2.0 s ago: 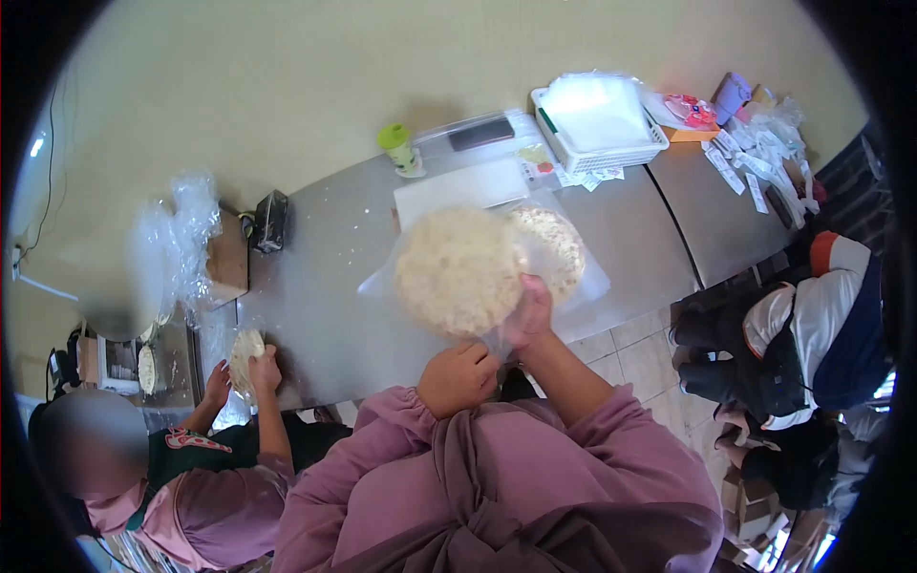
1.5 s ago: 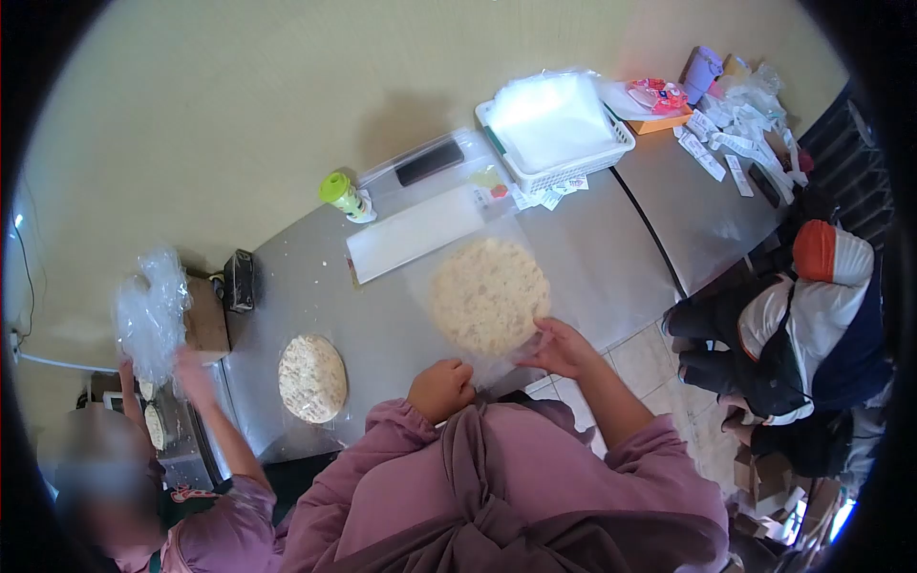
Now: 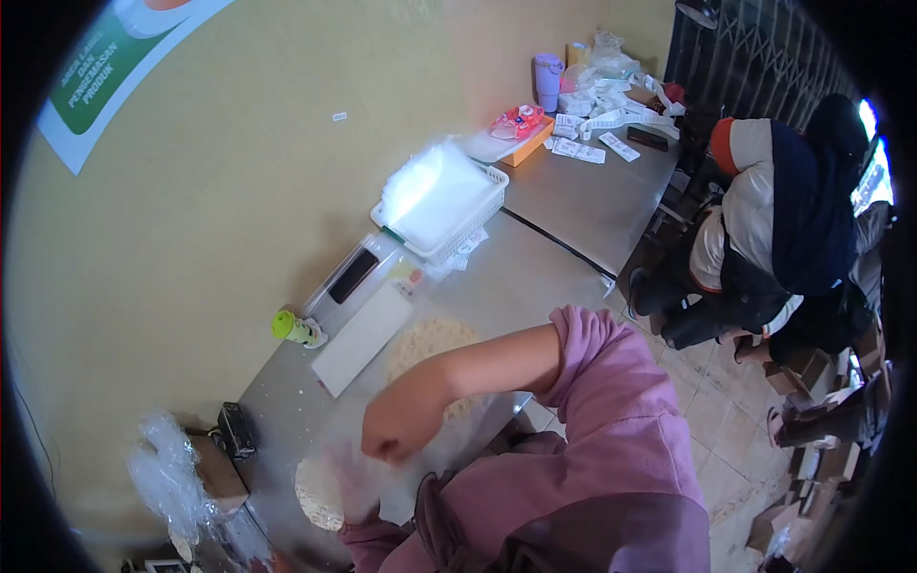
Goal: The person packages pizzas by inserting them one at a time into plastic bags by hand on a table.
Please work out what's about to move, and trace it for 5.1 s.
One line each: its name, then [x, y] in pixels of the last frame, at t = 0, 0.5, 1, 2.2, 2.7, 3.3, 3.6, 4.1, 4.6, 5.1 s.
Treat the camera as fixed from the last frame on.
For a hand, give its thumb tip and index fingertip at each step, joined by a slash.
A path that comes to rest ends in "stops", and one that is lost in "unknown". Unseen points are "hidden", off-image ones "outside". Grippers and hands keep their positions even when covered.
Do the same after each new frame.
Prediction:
round cheese pizza: [324, 491] [324, 491] [324, 491] [324, 491] [325, 495] [325, 486] [338, 439] [425, 454] [409, 501] [387, 478]
clear plastic bag: [358, 458] [376, 476] outside outside outside outside outside [340, 490] [359, 478] [357, 477]
left hand: [358, 472]/[343, 449] [342, 529]/[352, 531] [387, 571]/outside outside outside outside outside [317, 524]/[290, 498] [334, 528]/[322, 497] [358, 529]/[353, 526]
right hand: [397, 464]/[397, 454] [387, 420]/[384, 425] [363, 566]/[354, 559] [350, 473]/[351, 470] [320, 485]/[323, 479] [330, 477]/[322, 474] [352, 400]/[320, 413] [410, 426]/[387, 437] [407, 468]/[387, 480] [403, 440]/[368, 454]

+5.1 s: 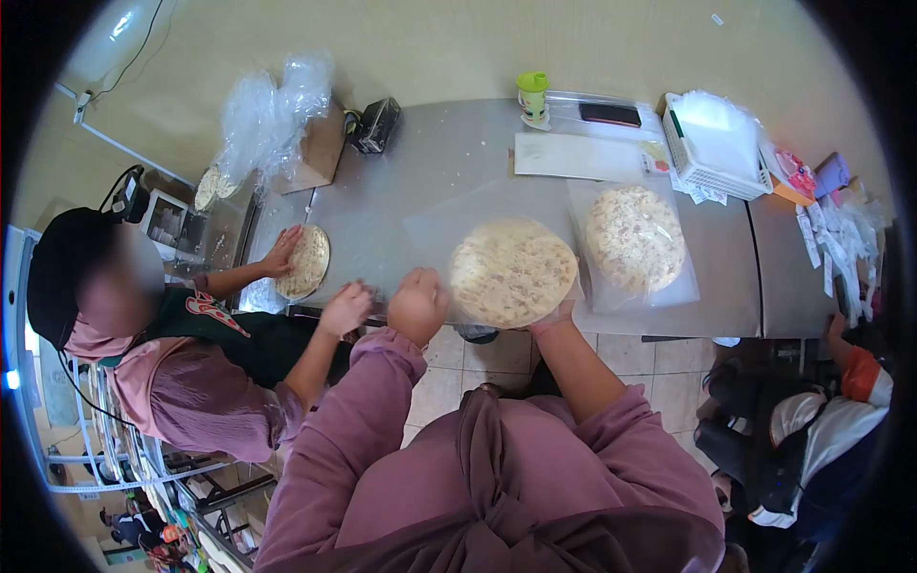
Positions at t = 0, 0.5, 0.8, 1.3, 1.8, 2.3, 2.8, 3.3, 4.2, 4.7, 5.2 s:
round cheese pizza: [513, 272] [479, 274] [469, 283] [625, 207] [710, 252] [717, 219] stops
clear plastic bag: [480, 246] [469, 266] [466, 277] [620, 213] [708, 255] [720, 224] stops
green lidded cup: [533, 97] [533, 97] [533, 97] [533, 97] [533, 97] [533, 97] [533, 97] [505, 86] stops
crumpled white tissue: hidden hidden hidden hidden [544, 118] [544, 118] [544, 118] [539, 103] [489, 130] [460, 224] [469, 206]
left hand: [437, 289]/[436, 282] [468, 324]/[460, 325] [491, 355]/[483, 353] [535, 293]/[533, 298] [596, 238]/[595, 243] [566, 209]/[566, 212] [499, 241]/[500, 243] [471, 267]/[473, 268] [470, 209]/[472, 211] [485, 214]/[467, 202] [475, 198]/[447, 176]
right hand: [574, 256]/[533, 235] [519, 265]/[492, 250] [495, 283]/[481, 275] [669, 234]/[655, 214] [726, 279]/[720, 273] [711, 191]/[711, 181] [547, 125]/[548, 110] [495, 100]/[512, 79] [496, 118]/[487, 103] [490, 220]/[462, 212] [497, 198]/[477, 188]

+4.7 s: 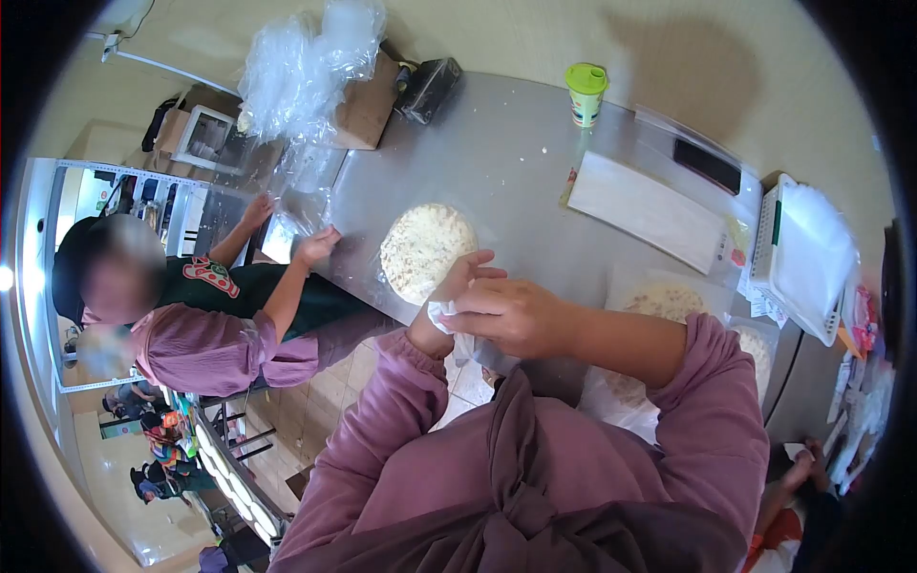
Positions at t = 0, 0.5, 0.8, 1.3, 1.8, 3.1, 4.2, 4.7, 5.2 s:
clear plastic bag: hidden hidden hidden hidden [814, 255] [451, 362] [366, 391] [386, 386] [378, 395]
crumpled white tissue: [450, 318] [477, 281] [581, 172] [619, 114] [624, 122] stops
left hand: [495, 291]/[487, 253] [479, 288]/[464, 229] [478, 304]/[470, 255] [486, 337]/[490, 311] [519, 335]/[525, 312] [387, 372]/[390, 373] [348, 412]/[352, 399] [357, 409]/[363, 388] [350, 424]/[350, 393]
right hand: [482, 330]/[445, 326] [508, 292]/[482, 282] [597, 164]/[592, 160] [628, 140]/[627, 140] [788, 262]/[793, 266] [548, 374]/[545, 363] [407, 394]/[385, 360] [430, 352]/[427, 332] [439, 255]/[451, 249]

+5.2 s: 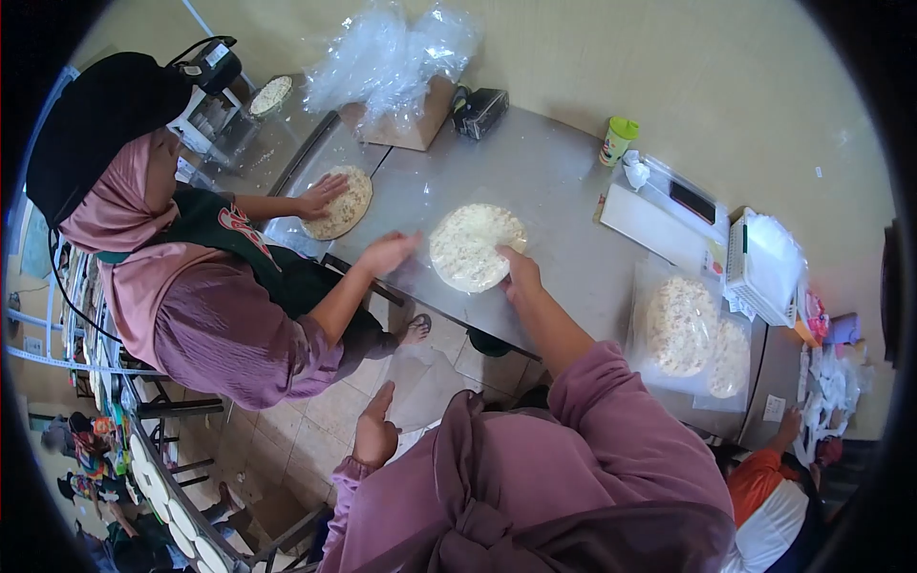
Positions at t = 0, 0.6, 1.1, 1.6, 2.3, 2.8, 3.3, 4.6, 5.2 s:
round cheese pizza: [477, 246] [537, 275] [569, 288] [652, 341] [565, 368] [590, 338] [579, 321] [733, 362] [732, 365]
clear plastic bag: [427, 387] [405, 394] [396, 331] [554, 259] [586, 293] [574, 286] [572, 310] [730, 365] [730, 370]
left hand: [387, 424]/[391, 386] [366, 436]/[369, 387] [348, 387]/[352, 305] [513, 269]/[539, 211] [546, 284]/[593, 257] [544, 319]/[576, 304] [555, 366]/[549, 363] [628, 360]/[628, 355] [635, 323]/[633, 321]
right hand: [497, 249]/[500, 249] [584, 264]/[559, 252] [613, 282]/[589, 254] [696, 330]/[671, 299] [614, 348]/[592, 332] [635, 326]/[613, 304] [615, 321]/[602, 291] [753, 394]/[752, 370] [786, 319]/[797, 312]

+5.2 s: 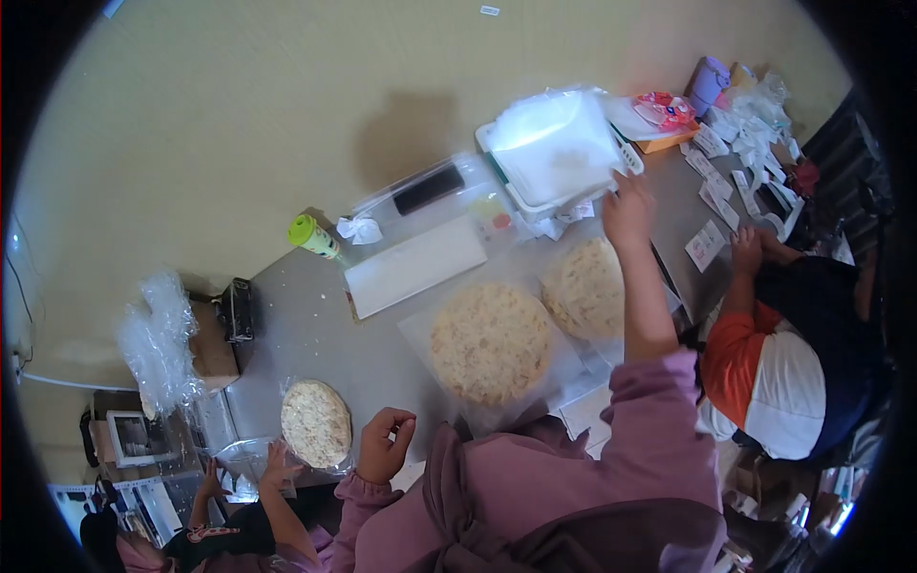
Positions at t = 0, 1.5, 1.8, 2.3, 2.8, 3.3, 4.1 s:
clear plastic bag: [559, 149] [296, 529] outside [337, 571] [355, 565] [372, 549] [369, 561]
left hand: [412, 423]/[412, 419] [310, 567]/[320, 562] outside outside outside/[357, 567] outside/[352, 558] outside/[345, 568]
right hand: [610, 196]/[617, 171] [320, 487]/[314, 475] [288, 521]/[266, 510] [327, 555]/[325, 552] [343, 558]/[322, 556] [355, 509]/[345, 498] [311, 418]/[311, 403]

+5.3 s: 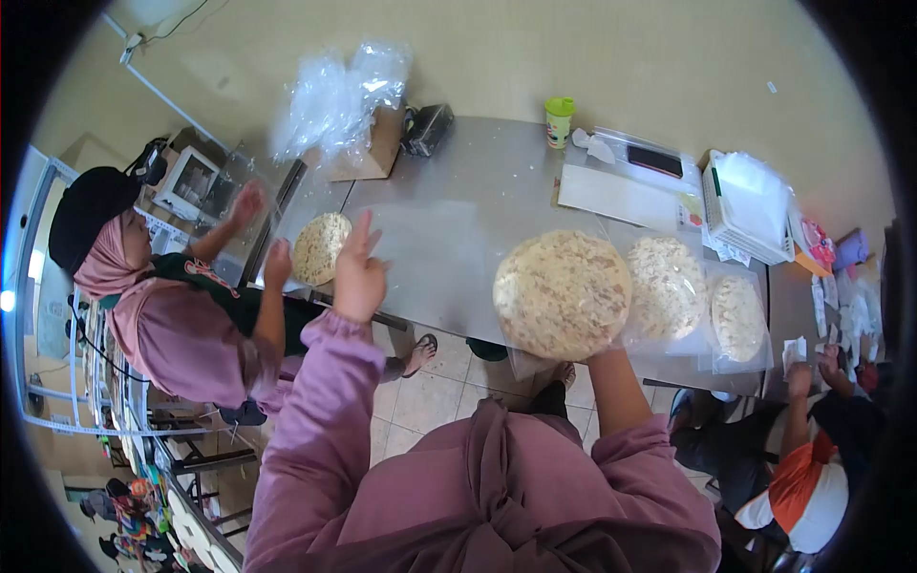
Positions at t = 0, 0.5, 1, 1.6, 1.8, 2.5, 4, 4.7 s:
round cheese pizza: [562, 294] [541, 294] [523, 294] [524, 288] [515, 293] [527, 270] [733, 309] [733, 309]
clear plastic bag: [423, 265] [508, 241] [489, 244] [498, 272] [501, 287] [523, 263] [736, 313] [736, 313]
clear plastic bag: hidden hidden hidden hidden hidden hidden [759, 199] [520, 283]
left hand: [373, 266]/[370, 213] [462, 242]/[480, 205] [463, 279]/[490, 255] [485, 323]/[478, 322] [497, 340]/[489, 341] [555, 374]/[550, 369] [591, 283]/[590, 282] [484, 281]/[454, 236]

